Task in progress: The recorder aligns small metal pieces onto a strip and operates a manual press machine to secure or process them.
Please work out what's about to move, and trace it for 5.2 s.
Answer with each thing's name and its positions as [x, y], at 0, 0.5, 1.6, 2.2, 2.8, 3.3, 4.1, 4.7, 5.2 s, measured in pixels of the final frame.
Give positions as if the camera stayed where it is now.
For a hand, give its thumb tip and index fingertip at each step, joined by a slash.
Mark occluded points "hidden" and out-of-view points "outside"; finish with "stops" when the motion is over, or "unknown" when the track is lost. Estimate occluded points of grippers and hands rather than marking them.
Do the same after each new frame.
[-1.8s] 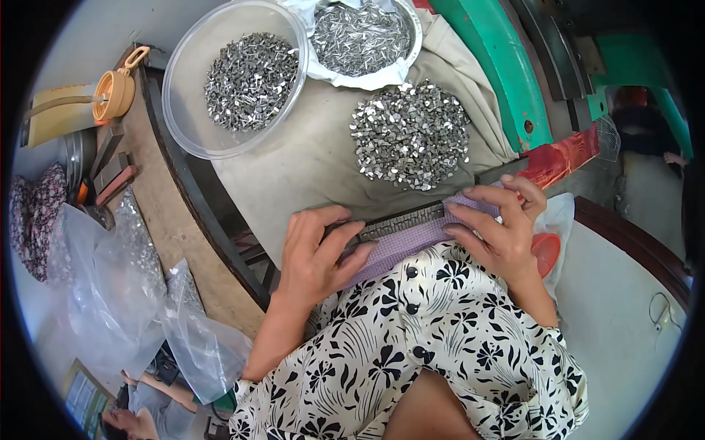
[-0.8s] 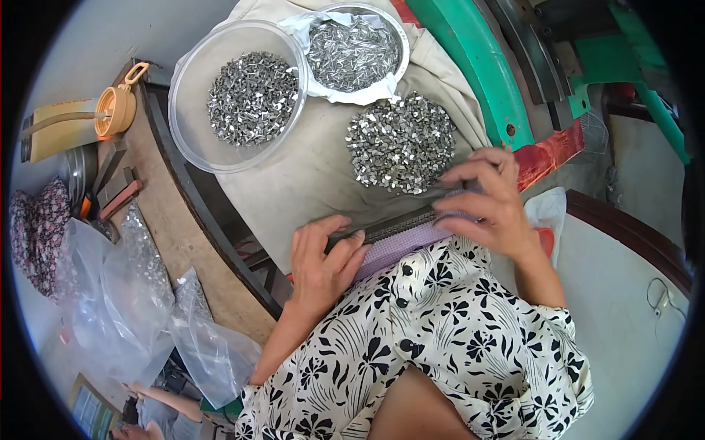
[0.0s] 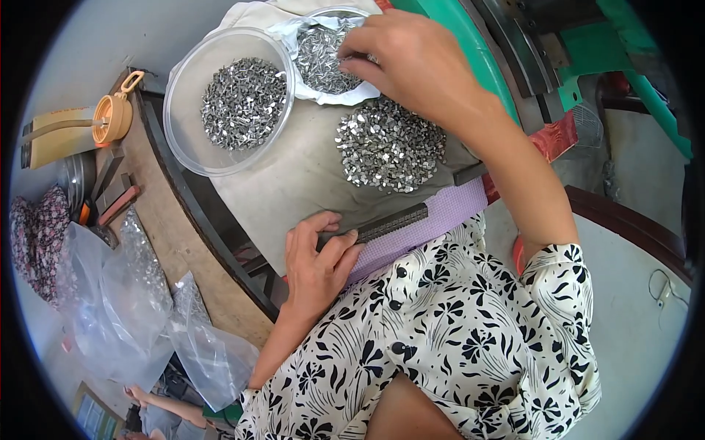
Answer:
left hand: [354, 250]/[349, 237] [358, 251]/[352, 235] [355, 250]/[349, 236] [350, 250]/[346, 237] [352, 249]/[346, 231] [355, 251]/[348, 234] [355, 250]/[346, 232] [353, 251]/[347, 233] [357, 236]/[346, 214]
right hand: [353, 74]/[355, 60] [430, 236]/[422, 225] [396, 201]/[389, 196] [400, 198]/[399, 190] [420, 225]/[419, 218] [419, 230]/[412, 221] [422, 227]/[415, 220] [428, 212]/[416, 201] [343, 95]/[327, 78]

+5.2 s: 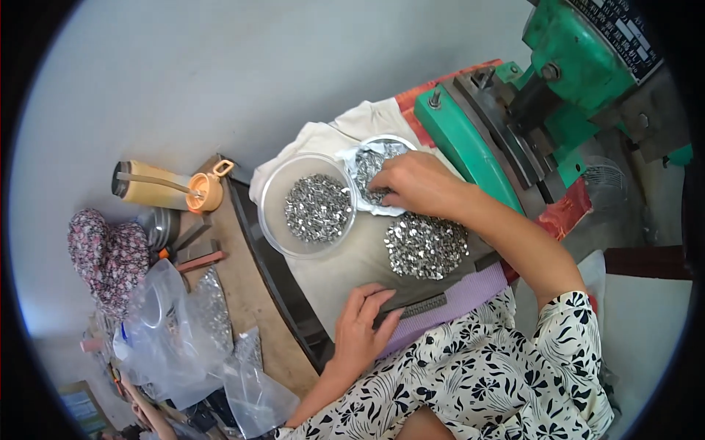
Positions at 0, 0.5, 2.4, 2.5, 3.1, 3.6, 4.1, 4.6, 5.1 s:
small metal pin: hidden hidden [381, 193] [381, 193] [374, 137] [382, 148] [391, 150] stops
left hand: [397, 312]/[388, 294] [387, 281]/[382, 269] [402, 245]/[402, 231] [398, 238]/[397, 224] [376, 156]/[366, 136] [373, 152]/[368, 147] [379, 155]/[375, 151] [385, 153]/[385, 150] [377, 168]/[370, 163]
right hand: [388, 203]/[376, 189] [373, 187]/[373, 183] [387, 191]/[384, 184] [385, 188]/[384, 182] [376, 136]/[374, 142] [383, 142]/[377, 152] [391, 150]/[385, 158] [387, 144]/[385, 153] [389, 149]/[390, 156]

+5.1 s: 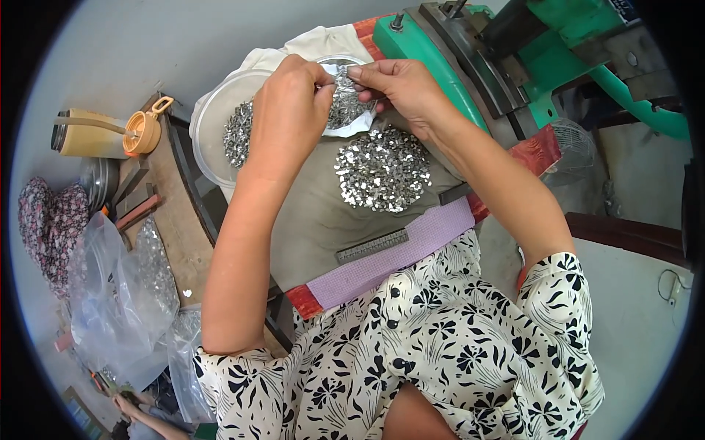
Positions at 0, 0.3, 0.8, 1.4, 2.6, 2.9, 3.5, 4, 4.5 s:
slotted metal jig strip with small metal pieces: [372, 246] [372, 246] [372, 246] [372, 246] [372, 246] [342, 256] stops
left hand: [329, 89]/[322, 84] [324, 103]/[322, 96] [300, 247]/[307, 235] [322, 270]/[310, 249] [334, 280]/[325, 261] [343, 278]/[331, 263] [347, 273]/[332, 263] [350, 273]/[335, 263] [350, 271]/[337, 259]
right hand: [344, 71]/[345, 80] [338, 85]/[342, 93] [353, 240]/[357, 231] [341, 239]/[342, 229] [363, 241]/[368, 234] [357, 247]/[359, 237] [349, 256]/[353, 247] [351, 256]/[355, 245] [355, 255]/[357, 244]

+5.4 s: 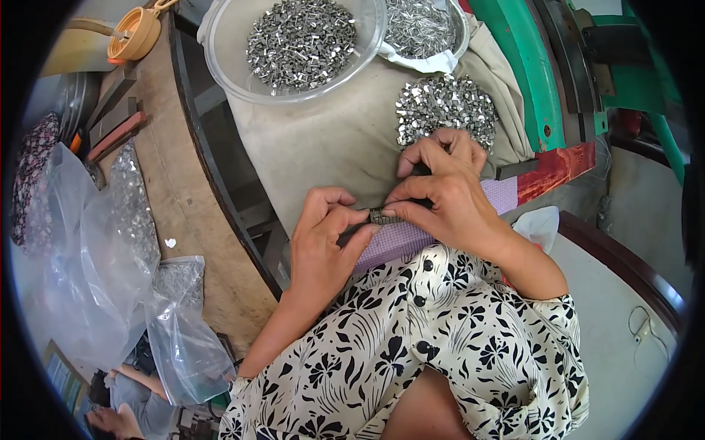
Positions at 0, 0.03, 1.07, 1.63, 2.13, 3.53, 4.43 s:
slotted metal jig strip with small metal pieces: [382, 217] [381, 217] [388, 215] [392, 215] [398, 214] stops
right hand: [391, 217]/[396, 203] [392, 217]/[397, 203] [417, 214]/[421, 201] [423, 211]/[428, 201] [435, 211]/[439, 197] [442, 209]/[446, 198] [438, 57]/[443, 46]

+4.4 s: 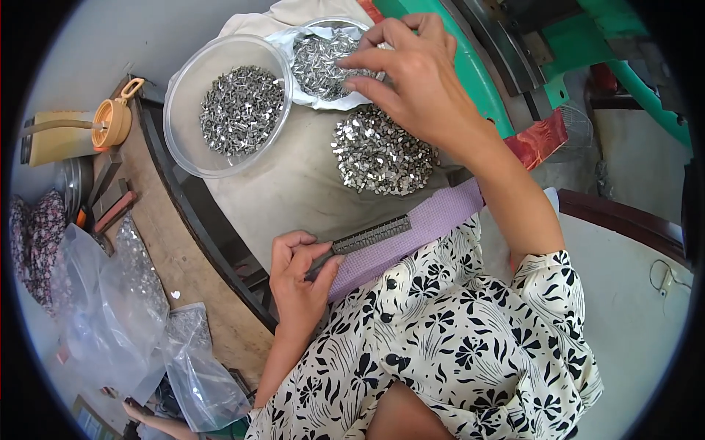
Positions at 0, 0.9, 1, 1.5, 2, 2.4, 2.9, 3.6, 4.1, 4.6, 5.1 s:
slotted metal jig strip with small metal pieces: [366, 236] [366, 239] [366, 239] [367, 237] [370, 238] [374, 239] [373, 236] [361, 241] [362, 240] [370, 244] [379, 229]
flat dark steel bar: [459, 176] [459, 176] [459, 176] [459, 176] [459, 176] [459, 176] [471, 169] [387, 238] [366, 238] [373, 236] [391, 221]
left hand: [336, 261]/[324, 245] [336, 262]/[324, 247] [336, 262]/[325, 247] [338, 262]/[326, 246] [341, 262]/[330, 249] [344, 262]/[335, 251] [340, 262]/[332, 250] [343, 260]/[335, 247] [338, 258]/[328, 248] [342, 263]/[332, 248] [342, 247]/[346, 225]
right hand: [358, 88]/[360, 77] [407, 221]/[411, 210] [408, 222]/[411, 210] [423, 231]/[418, 224] [426, 229]/[421, 221] [486, 182]/[489, 164] [487, 180]/[489, 160] [426, 233]/[421, 215] [403, 238]/[394, 221] [411, 238]/[407, 217] [420, 227]/[423, 208]

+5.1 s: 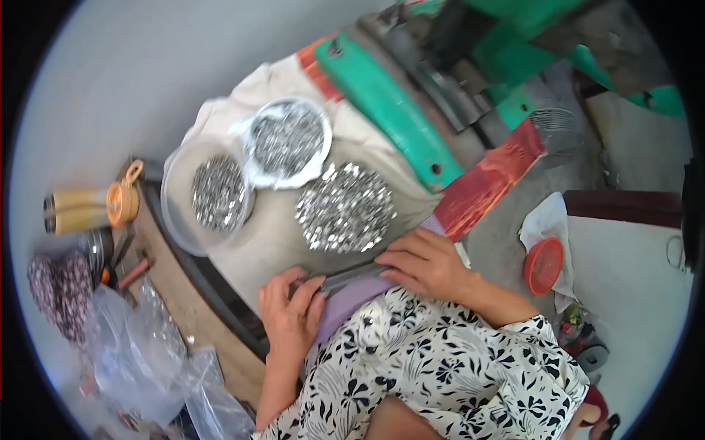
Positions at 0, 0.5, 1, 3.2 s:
slotted metal jig strip with small metal pieces: [350, 278] [491, 118] [496, 146] [444, 107]
flat dark steel bar: [354, 273] [512, 116] [514, 145] [447, 103]
green press handwheel with counterweight: [628, 86] [628, 86] [628, 86] [636, 73]
left hand: [320, 297]/[319, 279] [447, 98]/[458, 85] [466, 115]/[464, 109] [440, 145]/[412, 72]
right hand: [387, 273]/[384, 257] [510, 146]/[522, 133] [505, 169]/[514, 161] [589, 119]/[615, 115]

